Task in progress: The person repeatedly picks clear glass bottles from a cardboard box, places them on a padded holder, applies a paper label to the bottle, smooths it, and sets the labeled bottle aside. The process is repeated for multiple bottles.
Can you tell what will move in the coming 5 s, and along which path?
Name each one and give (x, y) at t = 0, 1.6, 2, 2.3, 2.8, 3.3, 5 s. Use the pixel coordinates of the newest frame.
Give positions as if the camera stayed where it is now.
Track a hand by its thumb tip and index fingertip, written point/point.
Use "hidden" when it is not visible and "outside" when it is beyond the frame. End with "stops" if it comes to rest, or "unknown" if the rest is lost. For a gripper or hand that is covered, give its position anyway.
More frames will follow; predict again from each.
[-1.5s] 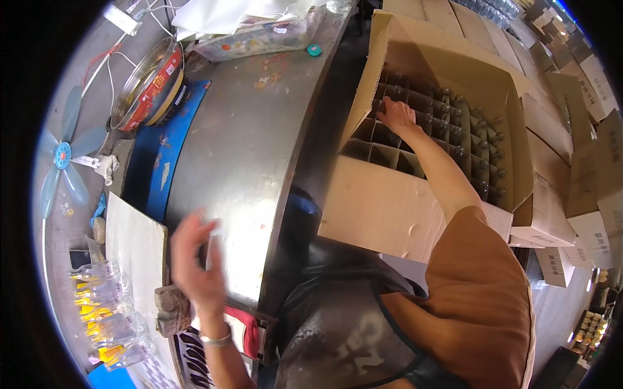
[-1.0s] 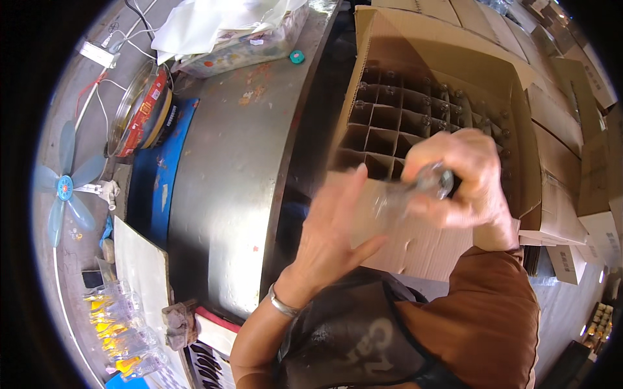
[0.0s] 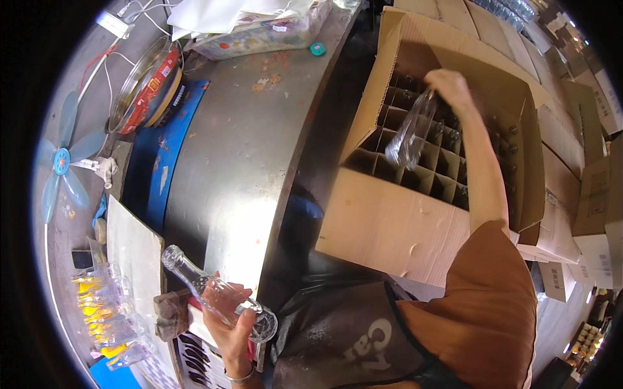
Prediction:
clear glass bottle: (222, 297) (200, 327) stops
clear glass bottle: (415, 136) (205, 256) (206, 238) (199, 236) (197, 242) (179, 265) (179, 265)
clear glass bottle: (405, 131) (178, 279) (173, 255) (172, 256) (161, 257) stops
black tie-shaped label: hidden (195, 370) (196, 362) (203, 363) (231, 376) (182, 369) (186, 346)
flat black squeegee: hidden (187, 242) (186, 223) (181, 219) (195, 235) (191, 279) (207, 317)
left hand: (250, 309)/(214, 273) (187, 331)/(188, 316) (218, 359)/(205, 361) (234, 359)/(217, 361) (258, 377)/(240, 376) (195, 371)/(194, 367) (205, 338)/(177, 333)
right hand: (426, 76)/(427, 77) (140, 232)/(143, 215) (151, 226)/(153, 211) (147, 224)/(148, 205) (159, 229)/(163, 216) (153, 260)/(146, 255) (170, 325)/(188, 316)

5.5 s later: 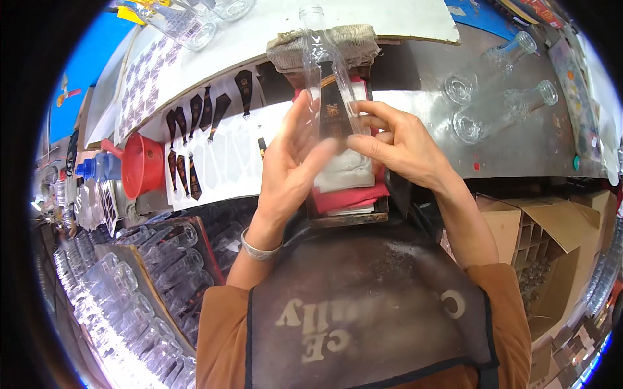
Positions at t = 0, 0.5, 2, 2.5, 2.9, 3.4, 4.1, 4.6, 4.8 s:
clear glass bottle: (329, 92) (330, 93) (331, 103) stops
black tie-shaped label: (332, 107) (334, 106) (338, 118) (339, 117) (341, 118) (338, 112) (339, 118) stops
flat black squeegee: (397, 182) (394, 185) (392, 187) (391, 188) (423, 132) (362, 24) (399, 46) (407, 136) (398, 180)
left hand: (333, 143)/(305, 95) (330, 137)/(306, 94) (326, 111)/(314, 62) (329, 112)/(319, 62) (332, 112)/(321, 62) (335, 111)/(286, 54) (314, 58)/(312, 77) (307, 49)/(320, 83) (314, 58)/(324, 89)
right hand: (355, 140)/(356, 108) (351, 130)/(351, 110) (347, 136)/(352, 115) (349, 138)/(352, 114) (441, 90)/(416, 94) (362, 19)/outside (409, 22)/(389, 12) (373, 74)/(363, 82) (354, 138)/(365, 109)

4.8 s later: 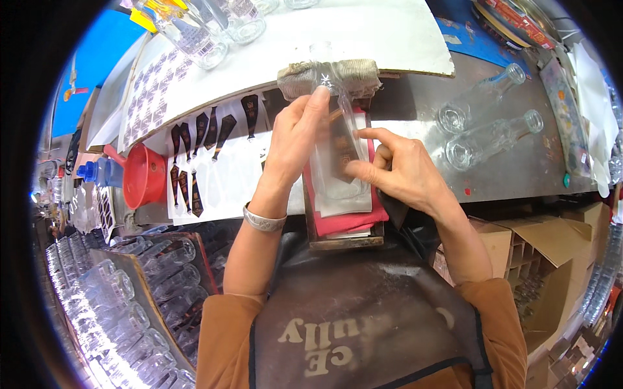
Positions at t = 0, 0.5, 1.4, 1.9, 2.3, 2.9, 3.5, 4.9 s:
flat black squeegee: (393, 205) (395, 195) (378, 165) (363, 142) (362, 87) (387, 53) (383, 143) (346, 94)
left hand: (320, 89)/(327, 118) (319, 99)/(327, 111) (351, 211)/(302, 132) (332, 203)/(311, 135) (333, 207)/(314, 137) (318, 116)/(321, 108) (311, 83)/(340, 107) (348, 162)/(311, 107)
right hand: (353, 166)/(364, 138) (358, 155)/(368, 138) (346, 219)/(330, 220) (375, 149)/(362, 133) (368, 84)/(361, 60) (403, 30)/(381, 20) (342, 82)/(352, 109) (347, 88)/(332, 67)

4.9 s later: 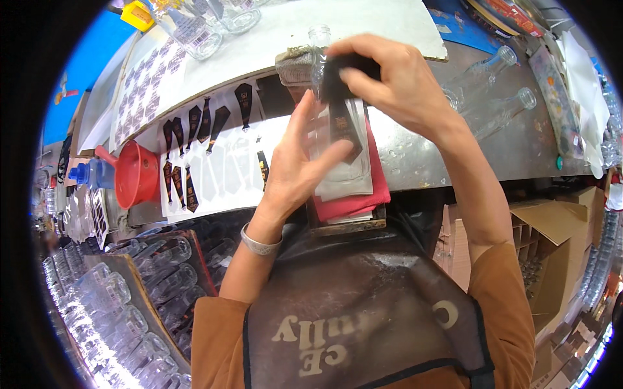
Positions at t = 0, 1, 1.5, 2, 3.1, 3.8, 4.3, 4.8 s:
clear glass bottle: (336, 117) (334, 116) (345, 107) (354, 111) (331, 112) (333, 104) (334, 104) (336, 109)
clear barcode label: hidden hidden (126, 123) (138, 116) (343, 125) (337, 121) stops
flat black squeegee: (346, 76) (380, 189) (398, 213) hidden (377, 199) (384, 185) (405, 157) (374, 75)
left hand: (348, 144)/(308, 93) (356, 181)/(303, 107) (334, 183)/(303, 123) (166, 118)/(153, 107) (332, 142)/(333, 97) (331, 140)/(325, 100) stops
right hand: (347, 69)/(332, 50) (390, 179)/(382, 173) (372, 168)/(374, 138) (376, 185)/(380, 136) (359, 176)/(364, 127) (345, 134)/(354, 111) (388, 96)/(376, 102) (380, 80)/(380, 56)

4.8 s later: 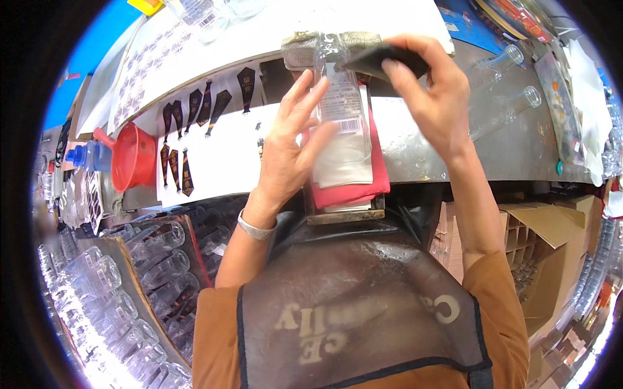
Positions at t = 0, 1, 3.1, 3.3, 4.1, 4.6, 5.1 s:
clear glass bottle: (340, 95) (339, 95) outside stops
clear glass bottle: (499, 113) (499, 113) (495, 121) (434, 96) (341, 93) (339, 98) (338, 99)
black tie-shaped label: (219, 108) (219, 108) (219, 108) (219, 108) (219, 108) (219, 108) (222, 136)
clear barcode label: (342, 105) (343, 107) outside stops
flat black squeegee: (382, 62) (349, 67) (501, 156) (473, 131) (386, 190) (387, 203) (418, 195)
left hand: (333, 126)/(328, 83) (341, 175)/(300, 103) (385, 100)/(380, 48) (405, 157)/(388, 68) (322, 106)/(310, 80) (331, 121)/(301, 80) (232, 166)/(205, 149)
right hand: (387, 67)/(388, 44) (359, 74)/(356, 56) (504, 106)/(513, 104) (454, 54)/(459, 59) (372, 138)/(373, 109) (371, 158)/(375, 119) (411, 146)/(407, 128)

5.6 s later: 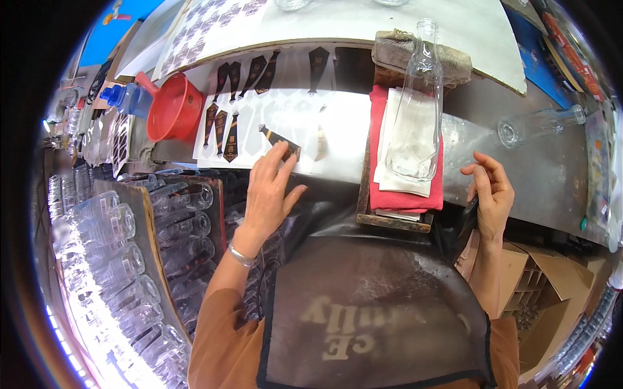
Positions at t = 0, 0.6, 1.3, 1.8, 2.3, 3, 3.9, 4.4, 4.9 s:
black tie-shaped label: (281, 143) (375, 78) (415, 131) (414, 126) (416, 120) (414, 113) (415, 127) (418, 128) (411, 130)
flat black squeegee: (468, 216) (465, 208) (438, 191) (435, 191) (439, 197) (437, 199) (471, 126) (469, 65) (468, 143)
left hand: (296, 181)/(291, 152) (365, 90)/(374, 82) (415, 119)/(427, 84) (414, 117)/(427, 78) (414, 131)/(403, 67) (404, 140)/(392, 97) (404, 143)/(390, 95) (404, 140)/(387, 94) (420, 63)/(395, 88)
right hand: (476, 167)/(473, 153) (470, 162)/(467, 151) (426, 137)/(434, 112) (419, 137)/(430, 112) (426, 140)/(431, 113) (424, 140)/(426, 119) (483, 109)/(465, 105) (453, 78)/(451, 54) (482, 120)/(463, 114)

